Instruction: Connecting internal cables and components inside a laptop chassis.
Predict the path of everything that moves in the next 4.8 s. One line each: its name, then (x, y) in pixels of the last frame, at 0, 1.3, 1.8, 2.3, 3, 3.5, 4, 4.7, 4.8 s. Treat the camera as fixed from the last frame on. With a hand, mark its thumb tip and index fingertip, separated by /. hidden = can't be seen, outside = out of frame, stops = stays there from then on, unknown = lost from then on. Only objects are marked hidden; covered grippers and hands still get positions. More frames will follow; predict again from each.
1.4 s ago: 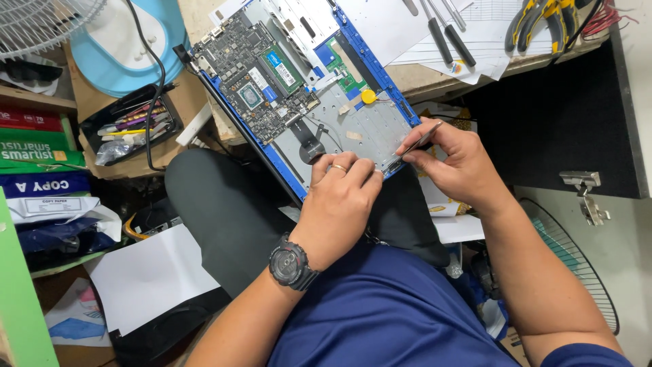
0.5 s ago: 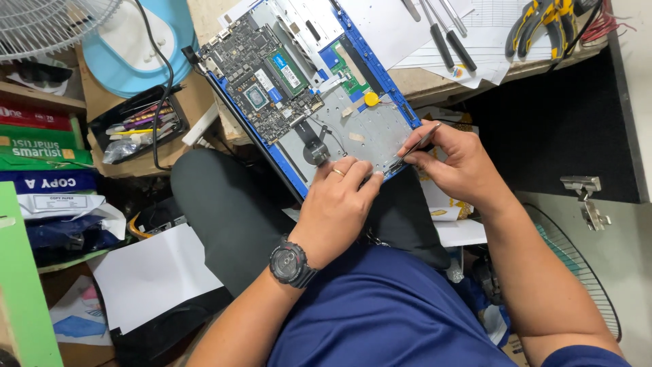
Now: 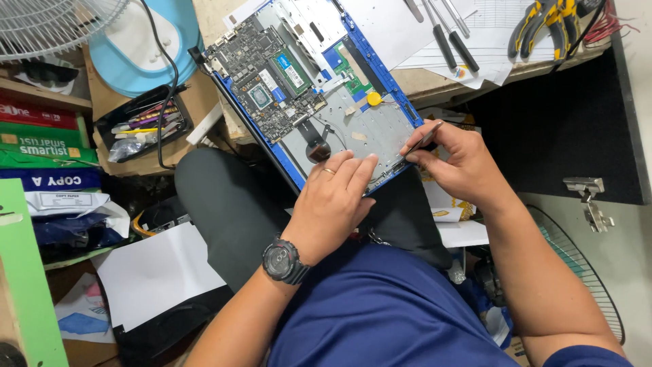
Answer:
metal tweezers: (421, 142) (397, 169) (395, 167) (394, 166) (392, 165) (391, 163) (393, 163) (377, 129) (369, 121)
left hand: (368, 204)/(374, 155) (365, 205)/(361, 143) (364, 205)/(360, 144) (364, 205)/(360, 143) (364, 206)/(360, 144) (363, 205)/(359, 147) (363, 203)/(354, 149) (363, 203)/(345, 147) (362, 203)/(345, 148)
right hand: (412, 156)/(411, 146) (384, 179)/(384, 170) (384, 176)/(384, 169) (383, 176)/(382, 168) (383, 175)/(382, 167) (386, 175)/(382, 168) (386, 177)/(381, 168) (363, 142)/(368, 128) (354, 132)/(358, 121)

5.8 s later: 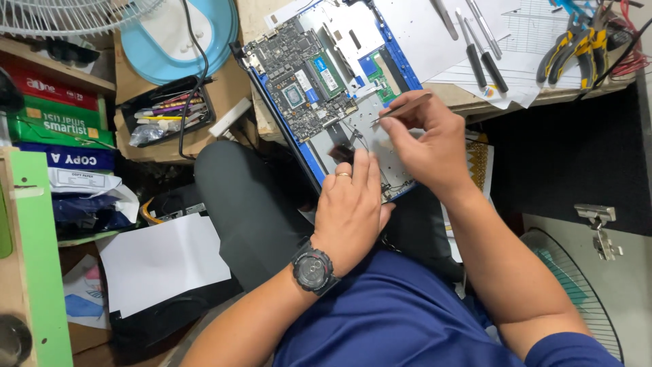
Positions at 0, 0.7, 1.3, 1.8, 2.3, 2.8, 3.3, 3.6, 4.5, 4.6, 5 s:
open blue laptop chassis: (348, 102) (351, 103) (348, 119) (344, 116) (352, 83) (365, 81) (363, 78) (356, 75) stops
metal tweezers: (402, 108) (442, 75) (410, 48) (417, 45) (434, 109) (424, 135) (420, 136) (419, 142) (345, 124) (344, 123) (336, 105)
yellow coin-cell battery: (402, 111) (402, 111) (402, 111) (402, 111) (402, 111) (402, 111) (402, 111) (402, 111) (336, 128) (336, 127) (323, 105)
left hand: (387, 208)/(371, 154) (377, 206)/(365, 170) (322, 174)/(315, 162) (303, 173)/(298, 153) (268, 70)/(271, 61) (305, 39)/(310, 25) (310, 32)/(318, 13) (293, 16)/outside (250, 129)/(248, 116) (249, 127)/(247, 115) (248, 111)/(245, 99)
right hand: (386, 119)/(392, 106) (431, 89)/(422, 88) (405, 57)/(405, 59) (409, 58)/(399, 67) (414, 112)/(414, 114) (397, 140)/(401, 146) (397, 137)/(399, 142) (402, 144)/(399, 151) (346, 133)/(338, 121) (346, 132)/(339, 118) (325, 111)/(324, 94)

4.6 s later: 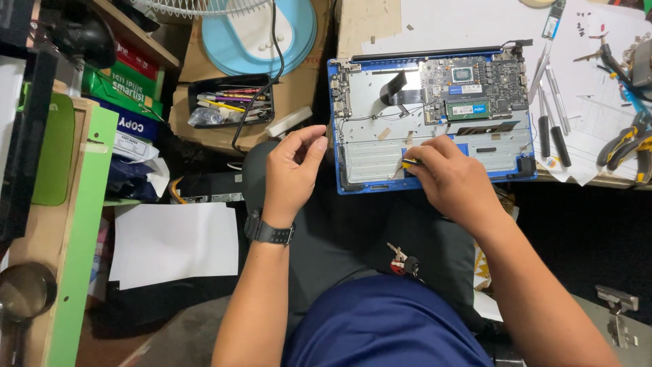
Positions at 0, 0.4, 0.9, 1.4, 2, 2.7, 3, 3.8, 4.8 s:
metal tweezers: (414, 162) (417, 145) (395, 111) (398, 109) (389, 111) (372, 112) stops
yellow coin-cell battery: (405, 163) (403, 142) (384, 114) (388, 110) (379, 113) (365, 115) stops
left hand: (323, 141)/(323, 129) (322, 126)/(322, 113) (331, 122)/(328, 108) (358, 137)/(356, 118) (365, 153)/(364, 124) (355, 148)/(347, 127) (336, 124)/(329, 111) (343, 121)/(336, 112) (336, 114)/(338, 110)
right hand: (412, 170)/(411, 156) (404, 147)/(409, 133) (384, 120)/(390, 105) (386, 115)/(392, 102) (380, 120)/(384, 106) (367, 119)/(369, 107) stops

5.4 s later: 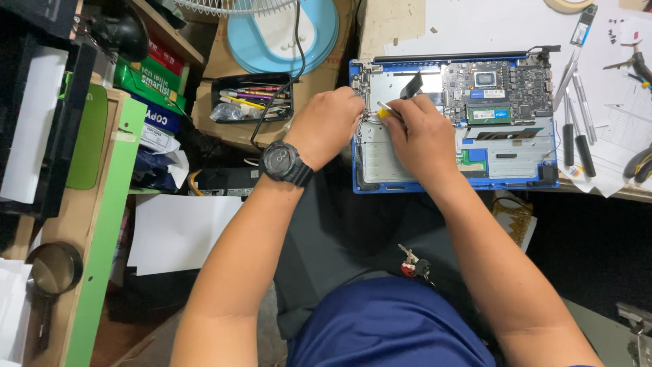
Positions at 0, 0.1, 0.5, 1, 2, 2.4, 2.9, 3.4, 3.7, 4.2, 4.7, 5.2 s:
metal tweezers: (392, 111) (392, 112) (394, 109) (393, 111) (412, 118) (405, 120) (400, 119) (401, 120) (448, 141) (517, 144) (511, 146) (503, 142)
left hand: (358, 115)/(355, 116) (360, 116)/(356, 116) (361, 112)/(369, 107) (372, 118)/(374, 117) (383, 115)/(383, 112) (380, 109)/(382, 105) (380, 115)/(381, 112) (382, 114)/(382, 111) (384, 116)/(384, 110) (388, 113)/(388, 109) (374, 103)/(376, 98) (382, 115)/(381, 108)
right hand: (385, 117)/(390, 108) (386, 117)/(390, 107) (389, 116)/(393, 104) (389, 119)/(391, 106) (403, 119)/(404, 111) (394, 122)/(396, 111) (390, 121)/(392, 112) (391, 122)/(393, 112) (429, 140)/(432, 127) (491, 144)/(496, 133) (487, 149)/(490, 135) (480, 146)/(486, 132)

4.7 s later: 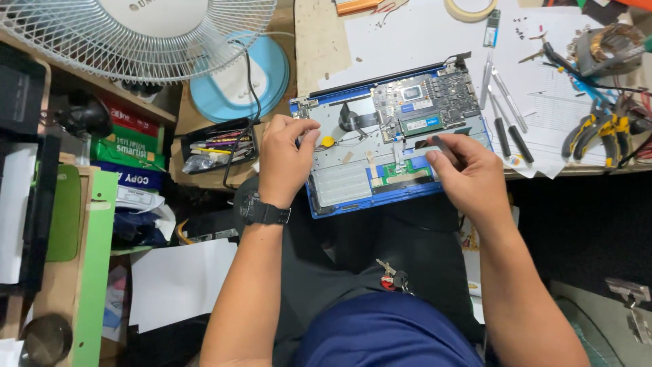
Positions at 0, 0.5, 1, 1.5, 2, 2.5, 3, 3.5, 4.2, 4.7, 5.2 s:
metal tweezers: (444, 150) (438, 147) (529, 117) (534, 119) (539, 133) stops
left hand: (317, 133)/(318, 128) (328, 142)/(326, 135) (330, 144)/(329, 139) (330, 146)/(328, 139) (390, 167)/(389, 158) (434, 154)/(438, 143) (435, 147)/(434, 144) (440, 141)/(436, 135) stops
right hand: (429, 155)/(431, 141) (424, 153)/(428, 138) (534, 129)/(532, 116) (521, 123)/(524, 116) (471, 140)/(474, 130) (467, 139)/(469, 129) (463, 142)/(464, 131) (465, 140)/(465, 129) (463, 142)/(461, 132) stops

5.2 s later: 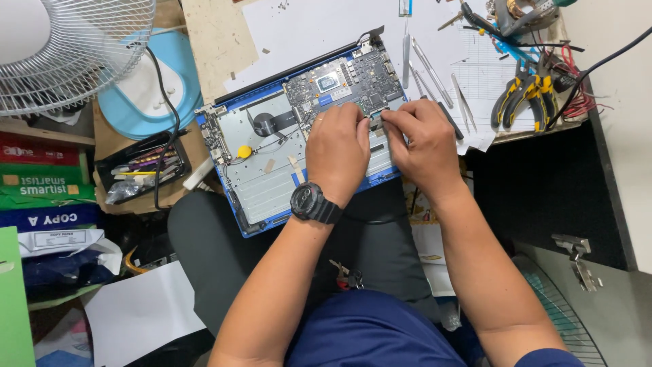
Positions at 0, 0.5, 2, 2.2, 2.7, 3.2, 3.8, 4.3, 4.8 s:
right hand: (389, 123)/(385, 115) (386, 124)/(383, 115) (378, 139)/(378, 118) (383, 135)/(386, 114) (378, 138)/(374, 119) (395, 127)/(400, 112) (385, 111)/(398, 115) (385, 112)/(399, 117) (393, 120)/(393, 115)

